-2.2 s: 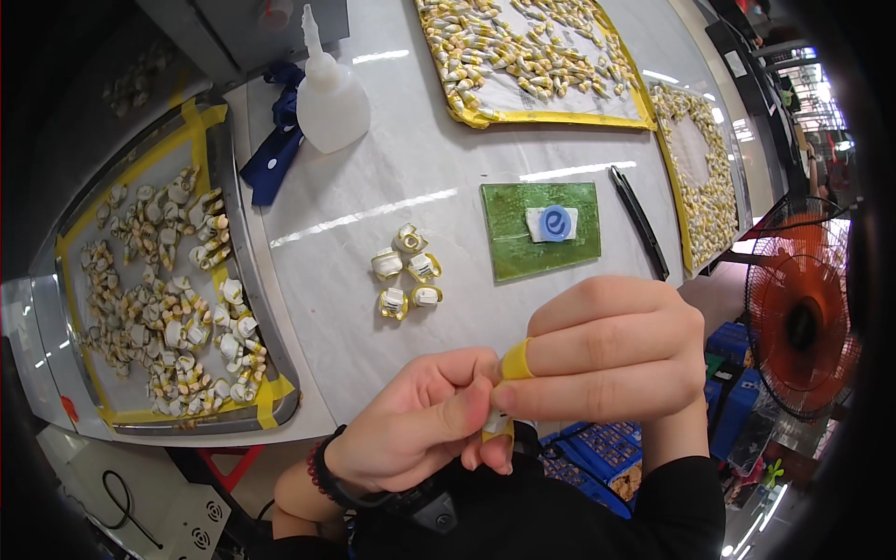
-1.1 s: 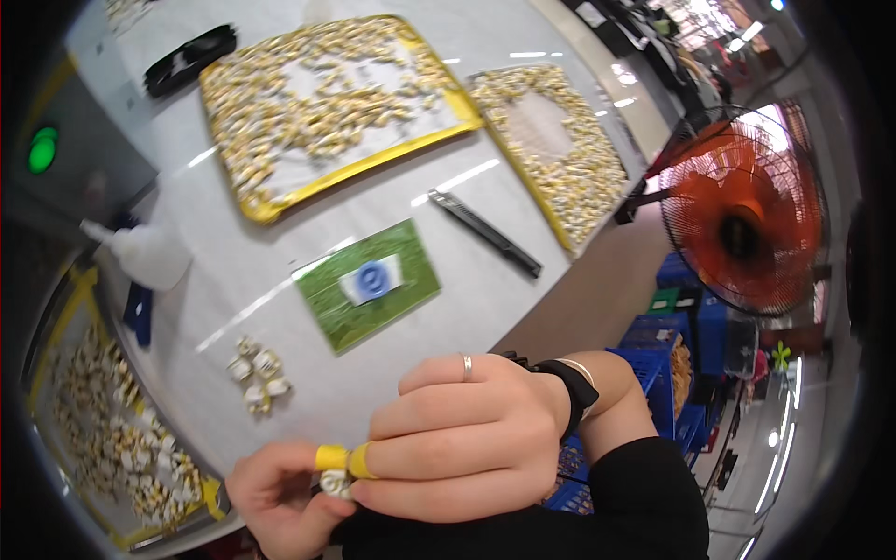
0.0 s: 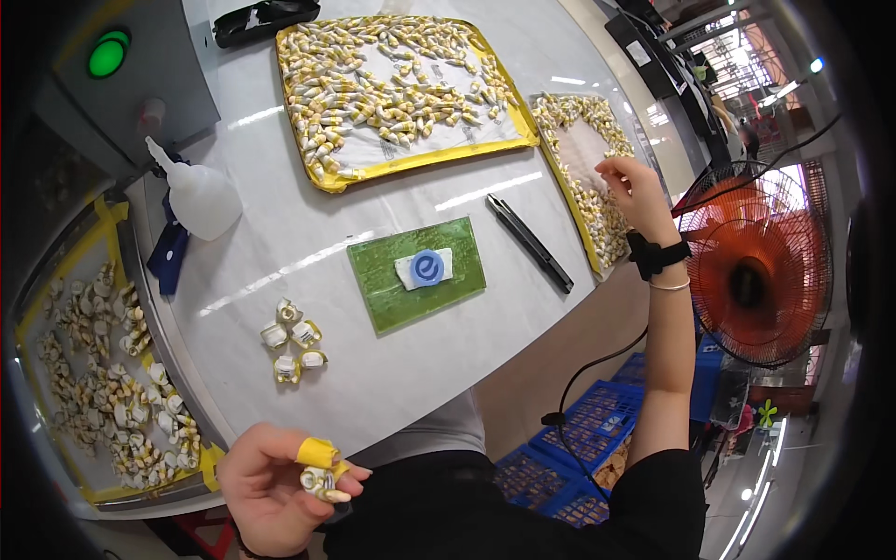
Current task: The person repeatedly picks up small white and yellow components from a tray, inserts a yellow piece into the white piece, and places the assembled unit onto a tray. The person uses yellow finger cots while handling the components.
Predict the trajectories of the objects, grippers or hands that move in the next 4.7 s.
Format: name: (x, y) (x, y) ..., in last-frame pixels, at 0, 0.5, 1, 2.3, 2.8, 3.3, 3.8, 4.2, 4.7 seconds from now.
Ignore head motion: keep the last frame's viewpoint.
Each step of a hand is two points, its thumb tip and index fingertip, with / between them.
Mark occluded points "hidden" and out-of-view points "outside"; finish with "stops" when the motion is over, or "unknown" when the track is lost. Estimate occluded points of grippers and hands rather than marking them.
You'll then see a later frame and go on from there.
white and yellow figurine torso: (316, 480) (309, 474) (314, 471) (340, 498) (379, 497) (397, 505) (393, 505) (381, 480) (390, 476)
small white and yellow figurine arm: (335, 496) (327, 488) (331, 486) (371, 509) (413, 499) (432, 508) (427, 508) (407, 501) (390, 493)
small white and yellow figurine arm: hidden hidden hidden hidden (404, 472) (405, 489) (400, 487) (395, 475) (405, 503)
left hand: (322, 510)/(321, 442) (314, 505)/(312, 434) (316, 504)/(310, 438) (369, 541)/(328, 463) (420, 523)/(375, 472) (425, 520)/(396, 485) (426, 518)/(399, 480) (407, 486)/(374, 452) (394, 489)/(377, 462)
right hand: (609, 176)/(605, 169) (601, 190)/(604, 185) (612, 175)/(614, 173) (471, 271)/(448, 262) (411, 467)/(406, 459) (407, 480)/(423, 478) (403, 480)/(418, 473) (405, 470)/(396, 460) (417, 480)/(407, 472)

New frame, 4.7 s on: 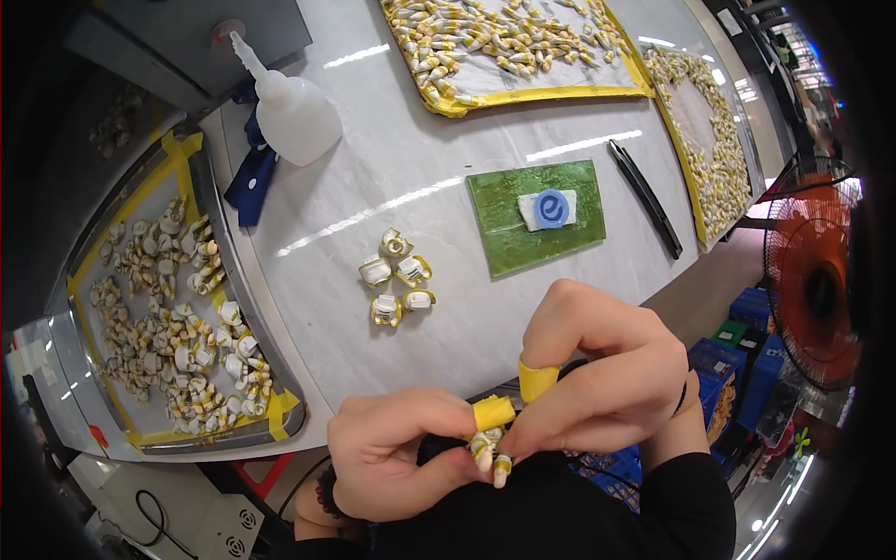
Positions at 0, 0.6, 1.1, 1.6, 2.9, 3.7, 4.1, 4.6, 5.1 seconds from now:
white and yellow figurine torso: (486, 438) (493, 439) (504, 442) (517, 445) hidden hidden hidden hidden hidden
white and yellow figurine torso: (385, 309) (385, 309) (385, 309) (385, 309) (422, 456) (390, 381) (420, 384) (447, 389) (482, 405)
small white and yellow figurine arm: (483, 456) (496, 450) (504, 456) (523, 454) hidden hidden hidden hidden hidden
small white and yellow figurine arm: (501, 470) (513, 466) (522, 470) (540, 469) hidden hidden hidden hidden hidden
small white and yellow figurine arm: hidden hidden hidden hidden hidden hidden (571, 218) (541, 281) (480, 386)
left hand: (488, 453)/(475, 420) (500, 451)/(496, 417) (510, 455)/(501, 418) (520, 455)/(514, 426) (398, 467)/(414, 447) (372, 384)/(410, 358) (405, 413)/(459, 351) (418, 402)/(470, 354) (440, 379)/(498, 387)
right hand: (522, 447)/(518, 437) (511, 458)/(518, 435) (525, 460)/(539, 438) (525, 454)/(541, 441) (604, 76)/(601, 64) (618, 195)/(597, 176) (596, 225)/(597, 213) (589, 229)/(578, 211) (528, 363)/(497, 372)

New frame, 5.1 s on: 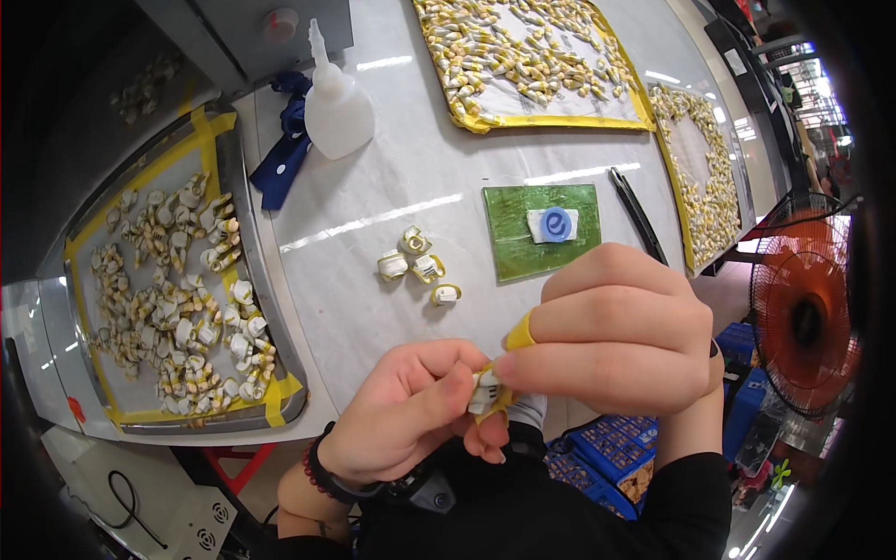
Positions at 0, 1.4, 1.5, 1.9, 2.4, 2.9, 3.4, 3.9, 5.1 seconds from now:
white and yellow figurine torso: (486, 393) (493, 422) (495, 426) (461, 415) (437, 429) (425, 431) (398, 444) (385, 452) (478, 441)
small white and yellow figurine arm: (490, 368) (518, 433) (521, 437) (455, 438) (432, 447) (433, 454) (415, 469) (415, 474) (509, 454)
small white and yellow figurine arm: hidden hidden hidden hidden hidden hidden (570, 238) (555, 239) (497, 427)
left hand: (449, 366)/(499, 380) (510, 449)/(488, 396) (511, 452)/(487, 399) (452, 461)/(449, 378) (424, 470)/(431, 387) (425, 477)/(420, 400) (401, 490)/(396, 406) (414, 501)/(394, 416) (516, 474)/(473, 415)
right hand: (533, 351)/(508, 354) (545, 419)/(540, 418) (552, 421)/(544, 422) (746, 214)/(746, 194) (691, 187)/(688, 179) (693, 179)/(695, 175) (587, 246)/(587, 233) (583, 251)/(570, 238) (518, 421)/(520, 411)

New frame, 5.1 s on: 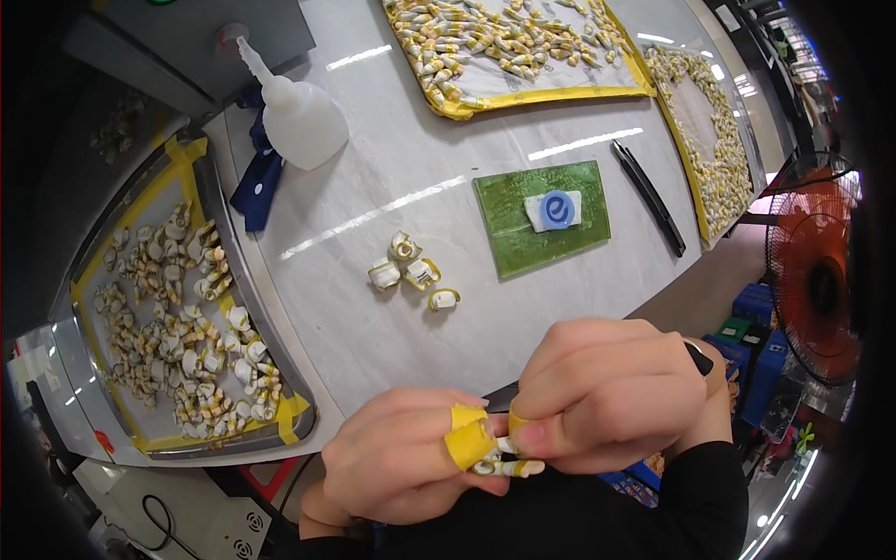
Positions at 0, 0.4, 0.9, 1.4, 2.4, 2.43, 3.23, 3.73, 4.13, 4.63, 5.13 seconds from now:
white and yellow figurine torso: (487, 461) (491, 466) (489, 442) (491, 442) hidden hidden hidden hidden hidden hidden hidden
white and yellow figurine torso: (385, 274) (385, 274) (385, 274) (385, 274) hidden hidden (438, 450) (467, 465) (468, 423) (461, 406) (492, 410)
small white and yellow figurine arm: (522, 468) (525, 472) (512, 466) (489, 454) hidden hidden hidden hidden hidden hidden hidden
small white and yellow figurine arm: (507, 445) (508, 448) (506, 439) (503, 470) hidden hidden hidden hidden hidden hidden hidden
small white and yellow figurine arm: hidden hidden hidden hidden hidden hidden hidden (600, 226) (579, 211) (561, 281) (515, 401)
left hand: (531, 486)/(484, 430) (518, 473)/(499, 442) (512, 446)/(490, 414) (491, 466)/(487, 417) (367, 312)/(385, 288) (372, 309)/(385, 289) (427, 470)/(447, 408) (427, 500)/(484, 419) (458, 451)/(479, 377) (425, 419)/(487, 370) (455, 404)/(502, 394)
right hand: (529, 437)/(531, 429) (532, 440)/(529, 431) (526, 440)/(527, 426) (509, 465)/(514, 443) (681, 210)/(695, 192) (682, 192)/(694, 179) (595, 67)/(584, 63) (613, 233)/(612, 217) (608, 226)/(599, 214) (593, 224)/(584, 214) (541, 370)/(541, 374)

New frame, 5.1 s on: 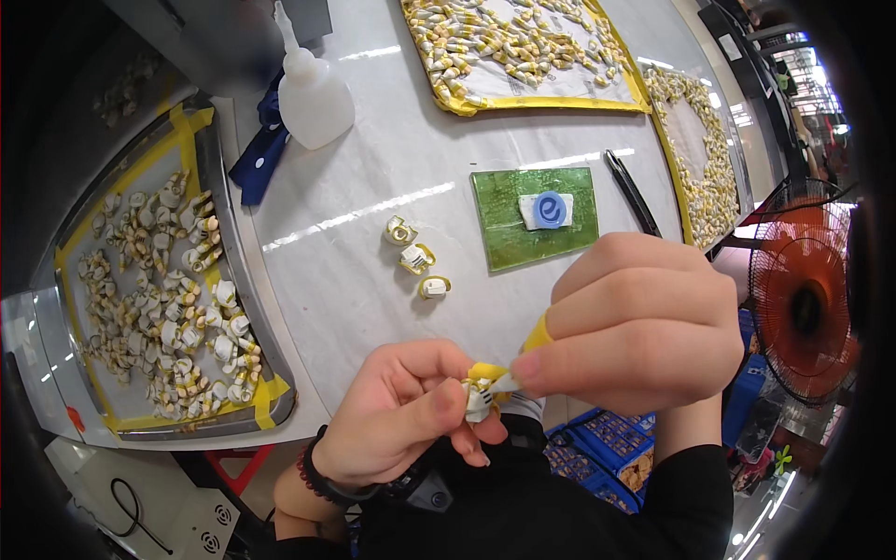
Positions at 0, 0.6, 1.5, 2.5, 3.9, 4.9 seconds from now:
white and yellow figurine torso: (479, 396) (487, 422) (490, 415) (461, 427) (438, 440) (489, 449)
small white and yellow figurine arm: (505, 382) (513, 404) (523, 430) (481, 447) (474, 458) (525, 459)
left hand: (441, 388)/(487, 383) (456, 396)/(496, 412) (512, 450)/(488, 377) (481, 458)/(439, 389) (479, 486)/(431, 403) (507, 462)/(483, 435)
right hand: (531, 352)/(532, 355) (510, 388)/(505, 382) (703, 215)/(714, 176) (696, 191)/(683, 174) (591, 229)/(572, 209) (515, 424)/(528, 420)

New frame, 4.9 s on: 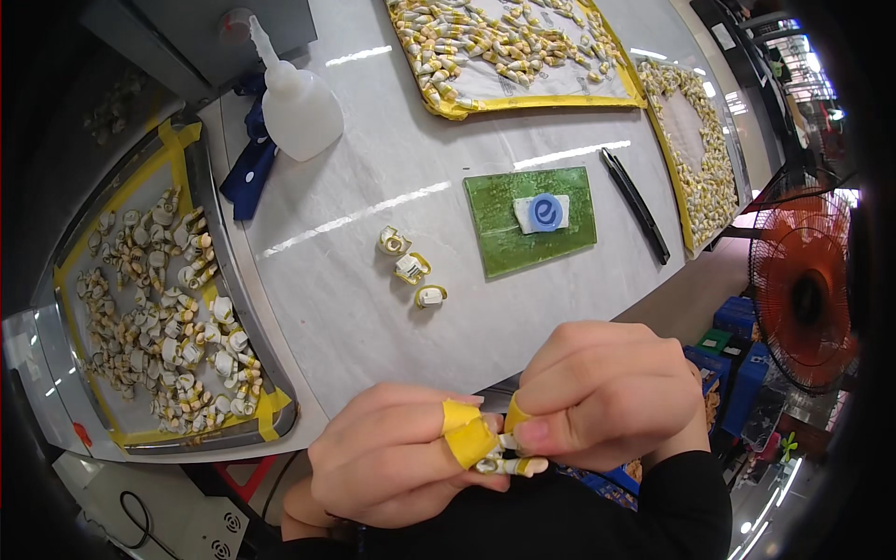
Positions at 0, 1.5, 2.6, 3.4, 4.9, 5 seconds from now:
white and yellow figurine torso: (490, 459) (494, 441) (506, 441) hidden hidden hidden
white and yellow figurine torso: (393, 241) (393, 241) (393, 241) hidden (414, 444) (423, 440)
small white and yellow figurine arm: (526, 466) (497, 458) (519, 448) hidden hidden hidden
small white and yellow figurine arm: (508, 441) (512, 469) (527, 468) hidden hidden hidden
left hand: (509, 469)/(484, 444) (494, 446)/(484, 426) (514, 453)/(486, 429) (331, 311)/(370, 251) (392, 452)/(418, 406) (398, 450)/(424, 404)
right hand: (515, 433)/(528, 430) (516, 443)/(521, 433) (513, 442)/(525, 425) (622, 359)/(643, 332) (584, 227)/(584, 218) (584, 227)/(583, 218)

